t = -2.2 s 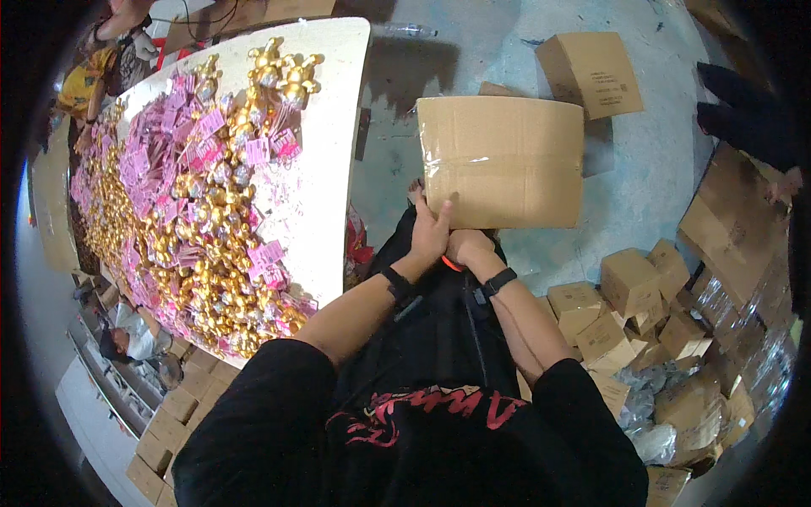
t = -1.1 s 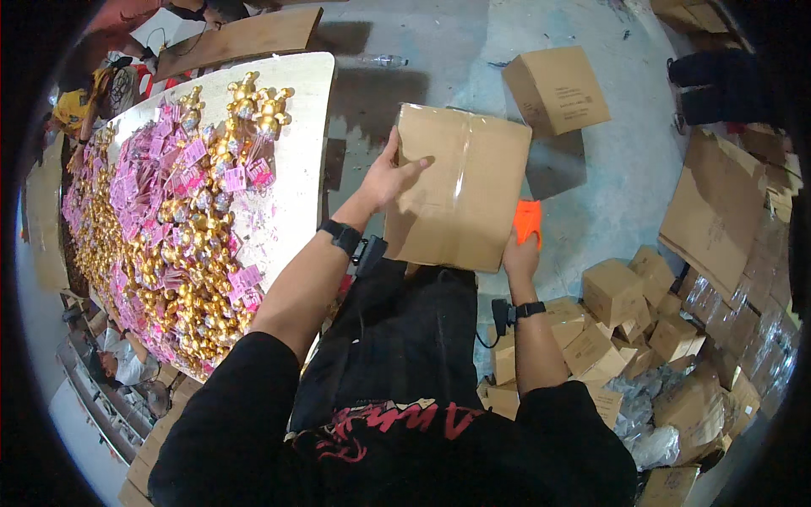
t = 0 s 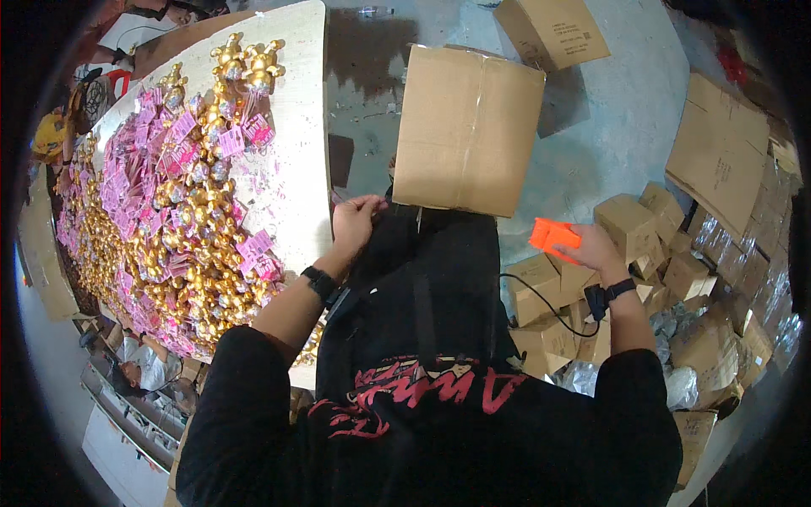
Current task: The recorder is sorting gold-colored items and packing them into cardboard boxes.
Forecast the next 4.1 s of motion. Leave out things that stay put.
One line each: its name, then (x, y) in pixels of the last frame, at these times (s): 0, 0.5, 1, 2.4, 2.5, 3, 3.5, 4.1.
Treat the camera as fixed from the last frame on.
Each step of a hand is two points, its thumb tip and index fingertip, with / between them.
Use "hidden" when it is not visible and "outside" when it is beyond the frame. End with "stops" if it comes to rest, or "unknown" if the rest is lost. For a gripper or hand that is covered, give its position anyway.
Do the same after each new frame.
taped cardboard box: (468, 131) (468, 131) (454, 93) hidden hidden hidden hidden hidden
orange tape dispenser: (555, 237) (521, 216) (500, 197) (304, 187) (288, 194) (267, 195) stops
brown cardboard box: (340, 161) (340, 161) (340, 161) (340, 161) (340, 161) (340, 161) (327, 85) (355, 81)
left hand: (378, 200)/(385, 205) (406, 168)/(399, 162) (369, 121)/(352, 133) (293, 203)/(283, 202) (276, 205)/(263, 204) (394, 126)/(393, 130) (333, 112)/(338, 115) (339, 125)/(340, 127)
right hand: (556, 252)/(562, 233) (516, 207)/(524, 208) (493, 180)/(500, 184) (348, 155)/(367, 152) (382, 166)/(399, 160) (442, 121)/(448, 134) (458, 140)/(451, 136) (413, 36)/(414, 41)

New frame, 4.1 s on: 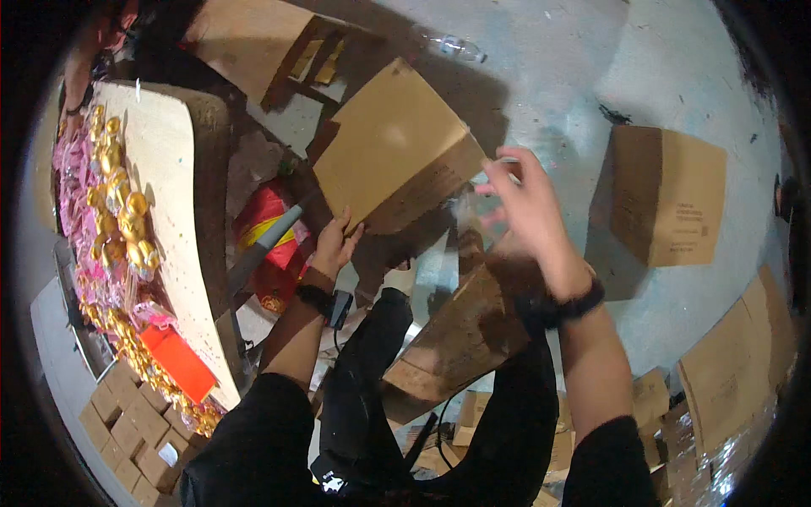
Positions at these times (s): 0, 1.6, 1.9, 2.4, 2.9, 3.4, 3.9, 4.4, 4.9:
open printed cardboard box: (667, 196) (667, 196) (667, 196) (679, 216) (767, 272) hidden (527, 451) (525, 476) (514, 446)
left hand: (344, 208)/(349, 206) (586, 435)/(600, 404) (312, 305)/(305, 291) (502, 170)/(481, 170) unknown
right hand: (493, 158)/(493, 158) (550, 482)/(547, 479) (637, 298)/(617, 298) (654, 265)/(641, 258) (675, 372)/(668, 343) outside/(658, 475) (524, 418)/(516, 411) (494, 437)/(455, 434) (514, 429)/(481, 415)

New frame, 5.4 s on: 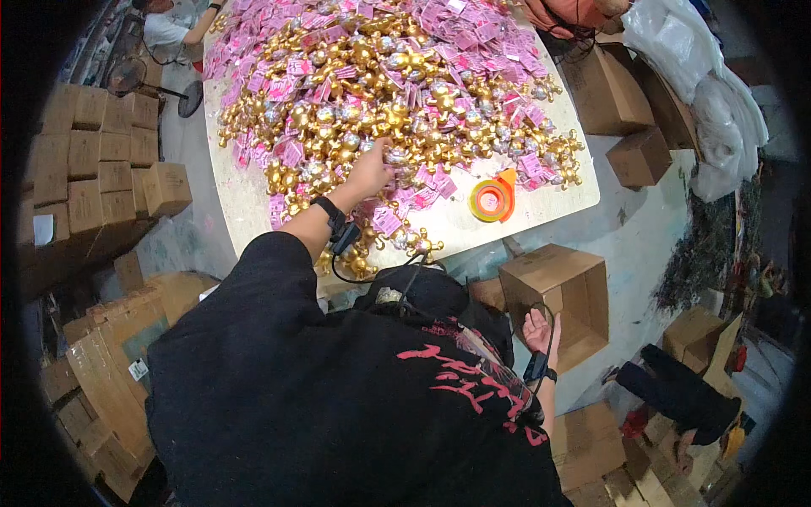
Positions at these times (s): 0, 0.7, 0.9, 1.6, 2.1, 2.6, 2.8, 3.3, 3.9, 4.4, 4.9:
open printed cardboard box: (558, 304) (577, 324) stops
bunch of gold ornaments with pink tags: (390, 155) (429, 178) (472, 163) (609, 284) (592, 296) (588, 268) (584, 263) (589, 272) (554, 262) (562, 280) (603, 304)
left hand: (393, 171)/(387, 141) (426, 139)/(439, 115) (460, 126)/(477, 104) (593, 267)/(607, 259) (572, 280)/(599, 248) (577, 267)/(581, 260) (571, 259)/(572, 258) (556, 296)/(574, 283) (541, 260)/(549, 261) (557, 273)/(568, 274) (570, 255)/(586, 234)
right hand: (560, 313)/(536, 310) (440, 217)/(451, 176) (455, 198)/(471, 170) (620, 261)/(639, 253) (605, 284)/(623, 268) (610, 266)/(624, 250) (594, 262)/(612, 246) (594, 271)/(610, 258) (536, 288)/(605, 241) (561, 294)/(600, 260) (628, 314)/(638, 309)

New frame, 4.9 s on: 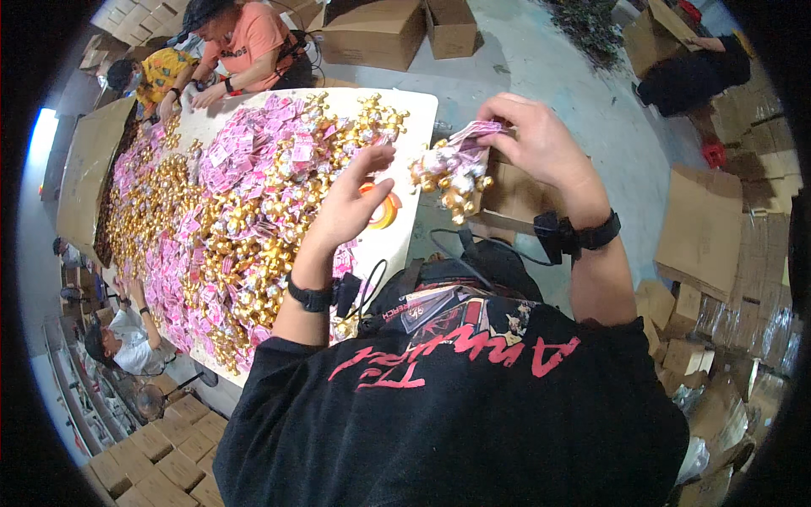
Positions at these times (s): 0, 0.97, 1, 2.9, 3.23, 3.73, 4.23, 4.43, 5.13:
bunch of gold ornaments with pink tags: (459, 165) (567, 190) (567, 189) (439, 183) (388, 125) (308, 89) (309, 50) (281, 42) (257, 71)
left hand: (394, 183)/(391, 155) (313, 286)/(299, 274) (314, 286)/(300, 275) (445, 175)/(436, 121) (363, 118)/(349, 52) (273, 34)/outside outside outside (175, 55)/outside
right hand: (487, 137)/(488, 122) (595, 182)/(600, 176) (595, 182)/(601, 176) (487, 138)/(513, 142) (427, 64)/(467, 48) outside outside unknown

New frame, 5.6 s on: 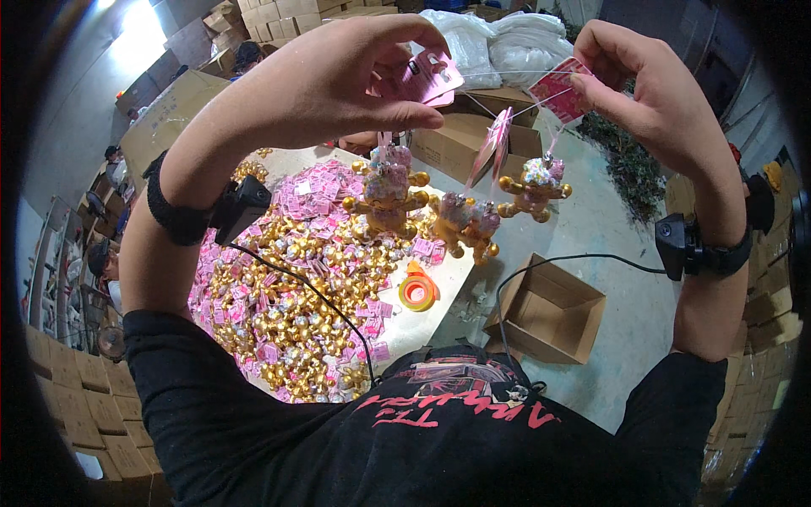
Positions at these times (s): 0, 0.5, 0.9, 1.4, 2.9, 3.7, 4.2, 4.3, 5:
bunch of gold ornaments with pink tags: (463, 162) (464, 167) (454, 170) (440, 177) (310, 144) hidden hidden hidden hidden
bunch of gold ornaments with pink tags: hidden hidden hidden hidden hidden hidden (377, 234) (365, 211) (489, 191)
left hand: (419, 120)/(444, 58) (428, 115)/(450, 55) (416, 126)/(432, 65) (406, 141)/(419, 84) (302, 109)/(293, 104) (309, 132)/(298, 135) (376, 227)/(375, 212) (361, 198)/(359, 189) (485, 172)/(489, 157)
right hand: (576, 80)/(587, 79) (571, 95)/(583, 88) (569, 88)/(577, 85) (540, 96)/(548, 89) (567, 440)/(562, 444) (575, 435)/(570, 439) (565, 445)/(561, 450) (555, 459)/(551, 465) (575, 401)/(571, 405)

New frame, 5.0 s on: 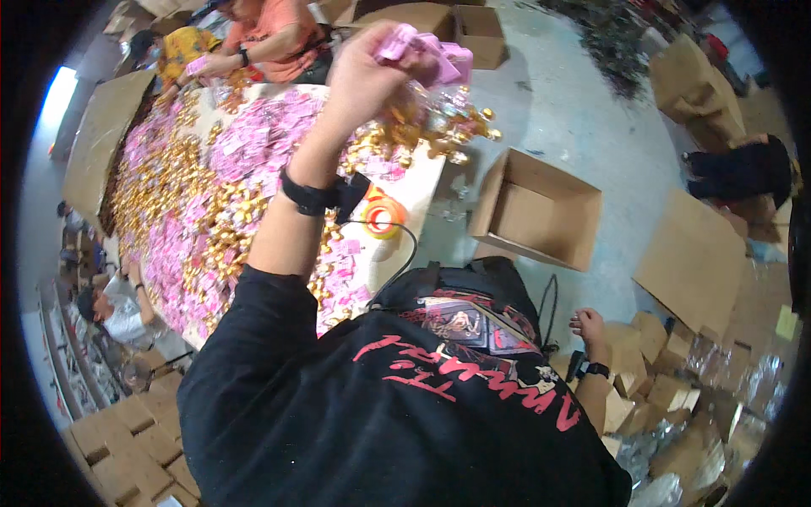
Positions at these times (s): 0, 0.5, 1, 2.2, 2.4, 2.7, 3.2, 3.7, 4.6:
bunch of gold ornaments with pink tags: (431, 95) (530, 219) (530, 219) (530, 219) hidden hidden hidden hidden hidden
bunch of gold ornaments with pink tags: (393, 142) (393, 142) (404, 138) (557, 178) (519, 210) hidden hidden hidden hidden
bunch of gold ornaments with pink tags: hidden hidden hidden hidden hidden (341, 151) (336, 145) (419, 124) (535, 216)
left hand: (419, 71)/(421, 50) (445, 167)/(429, 140) (391, 154)/(390, 143) (541, 140)/(546, 123) (440, 173)/(437, 161) (347, 157)/(324, 136) (325, 128)/(320, 125) (445, 108)/(444, 102) (282, 236)/(256, 245)
right hand: (580, 311)/(576, 315) (565, 358)/(562, 364) (567, 351)/(563, 356) (551, 353)/(551, 344) (556, 356)/(553, 347) (565, 345)/(562, 348) (571, 331)/(568, 334) (557, 333)/(555, 337) (564, 271)/(564, 279)

